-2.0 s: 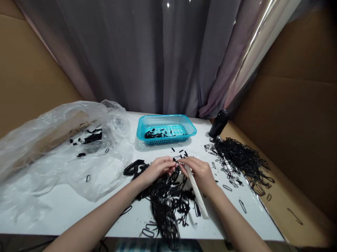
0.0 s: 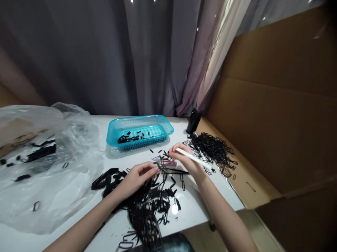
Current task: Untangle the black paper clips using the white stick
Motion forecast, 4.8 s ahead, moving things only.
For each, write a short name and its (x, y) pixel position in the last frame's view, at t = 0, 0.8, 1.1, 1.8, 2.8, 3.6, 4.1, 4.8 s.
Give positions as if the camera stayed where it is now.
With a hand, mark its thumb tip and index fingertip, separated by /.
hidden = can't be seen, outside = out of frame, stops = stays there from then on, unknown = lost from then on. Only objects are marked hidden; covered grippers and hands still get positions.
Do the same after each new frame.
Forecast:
white stick: (195, 158) (201, 157) (173, 178) (210, 150) (209, 121) (179, 130) (161, 138) (149, 129)
tangled bunch of black paper clips: (145, 204) (145, 204) (142, 204) (154, 183) (131, 128) (112, 114) (112, 112) (114, 119)
left hand: (159, 169)/(157, 176) (146, 160)/(147, 156) (143, 159)/(143, 151) (143, 166)/(142, 164) (109, 82)/(108, 101) (90, 71)/(103, 86) (97, 73)/(106, 89) (99, 74)/(108, 91)
right hand: (171, 154)/(174, 153) (184, 140)/(182, 142) (149, 175)/(153, 170) (184, 137)/(190, 138) (191, 80)/(189, 90) (146, 89)/(138, 96) (145, 104)/(144, 123) (133, 106)/(134, 97)

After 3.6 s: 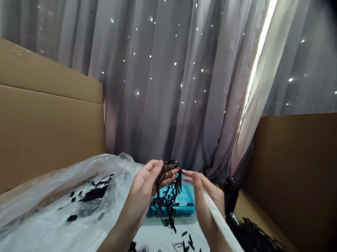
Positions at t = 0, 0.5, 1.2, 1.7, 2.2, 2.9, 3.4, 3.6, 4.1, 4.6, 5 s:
white stick: (221, 223) (200, 224) (189, 206) (211, 205) (224, 208) (228, 199) (225, 200) (223, 201) (221, 208) (226, 203) (240, 194)
tangled bunch of black paper clips: (167, 188) (168, 186) (167, 191) (180, 199) (181, 204) (174, 205) (172, 205) (173, 203) (174, 204) (175, 199) (170, 200)
left hand: (167, 162)/(167, 165) (169, 161)/(167, 165) (171, 164)/(169, 168) (178, 175)/(175, 169) (181, 177)/(176, 168) (182, 178)/(183, 184) (181, 178)/(182, 182) (180, 178)/(182, 181) (180, 176)/(183, 182) (178, 175)/(180, 181) (174, 171)/(174, 175)
right hand: (193, 172)/(184, 171) (190, 182)/(183, 195) (179, 179)/(181, 170) (189, 177)/(189, 183) (195, 179)/(194, 184) (193, 179)/(189, 174) (189, 180)/(185, 180) (188, 181)/(184, 181) (186, 180)/(181, 176) (198, 171)/(195, 169) (206, 173)/(203, 176)

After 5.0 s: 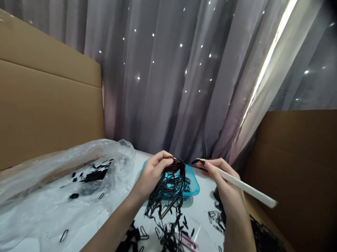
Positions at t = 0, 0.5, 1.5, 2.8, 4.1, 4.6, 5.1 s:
white stick: (241, 185) (217, 186) (218, 181) (221, 190) (224, 201) (222, 201) (226, 200)
left hand: (174, 159)/(174, 163) (176, 159)/(175, 163) (180, 170)/(176, 172) (179, 165)/(179, 170) (177, 166)/(178, 170) (178, 166)/(179, 170) (179, 165)/(180, 169)
right hand: (207, 162)/(203, 165) (185, 177)/(183, 181) (190, 178)/(188, 182) (187, 170)/(182, 171) (186, 173)/(181, 171) (186, 174)/(181, 171) (188, 172)/(183, 169)

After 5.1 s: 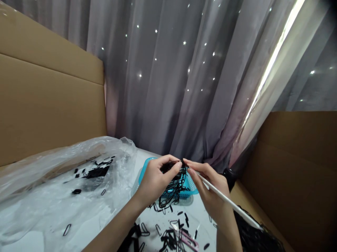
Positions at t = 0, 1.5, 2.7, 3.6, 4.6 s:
white stick: (227, 200) (223, 196) (226, 179) (228, 179) (218, 200)
tangled bunch of black paper clips: (173, 188) (175, 188) (173, 190) (158, 197) (171, 192)
left hand: (181, 164)/(182, 168) (182, 162)/(184, 167) (181, 172)/(177, 177) (189, 168)/(187, 170) (188, 189)/(190, 194)
right hand: (190, 171)/(185, 168) (191, 168)/(186, 164) (200, 157)/(198, 160) (198, 162)/(196, 166) (197, 174)/(190, 176)

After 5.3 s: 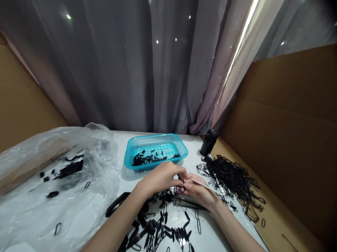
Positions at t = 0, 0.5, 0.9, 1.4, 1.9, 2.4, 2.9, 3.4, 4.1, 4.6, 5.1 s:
white stick: (203, 185) (210, 191) (210, 193) (215, 187) (227, 181) (227, 183) (211, 194) (210, 197) (215, 197) (216, 197) (228, 197)
tangled bunch of black paper clips: (166, 192) (170, 190) (171, 191) (172, 193) (171, 196) (167, 199) (166, 195) (167, 198) (172, 195) (169, 198) (177, 185)
left hand: (183, 184)/(187, 183) (186, 177)/(190, 176) (188, 177)/(189, 178) (189, 179)/(191, 183) (193, 183)/(196, 184) (190, 187)/(194, 188) (186, 179)/(190, 181) (186, 183)/(186, 184) (184, 187)/(190, 183) (189, 193)/(185, 196) (189, 166)/(189, 172)
right hand: (185, 185)/(184, 181) (187, 180)/(187, 175) (188, 179)/(186, 176) (193, 177)/(193, 177) (208, 166)/(206, 165) (205, 170)/(202, 168) (192, 178)/(192, 178) (186, 190)/(184, 184) (188, 191)/(191, 191) (190, 187)/(192, 187) (211, 172)/(204, 164)

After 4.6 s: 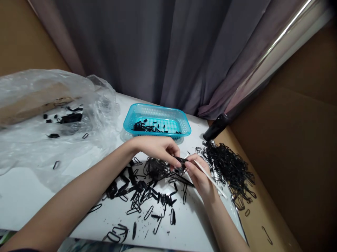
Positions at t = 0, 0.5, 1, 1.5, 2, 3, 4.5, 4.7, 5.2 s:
white stick: (210, 178) (223, 183) (220, 185) (216, 183) (209, 181) (215, 180) (216, 190) (217, 189) (223, 182)
tangled bunch of black paper clips: (161, 167) (171, 157) (174, 158) (174, 161) (173, 164) (175, 164) stops
left hand: (182, 167)/(177, 169) (189, 142)/(188, 148) (192, 151)/(193, 149) (189, 151)/(191, 149) (184, 150)/(192, 149) (187, 150)/(193, 147) (200, 149)/(196, 156) (197, 150)/(195, 155) (194, 151)/(193, 156)
right hand: (185, 163)/(186, 164) (212, 154)/(206, 145) (199, 159)/(196, 157) (194, 159)/(191, 155) (190, 159)/(186, 155) (197, 156)/(193, 151) (198, 161)/(195, 154) (200, 160)/(196, 155) (203, 155)/(199, 151)

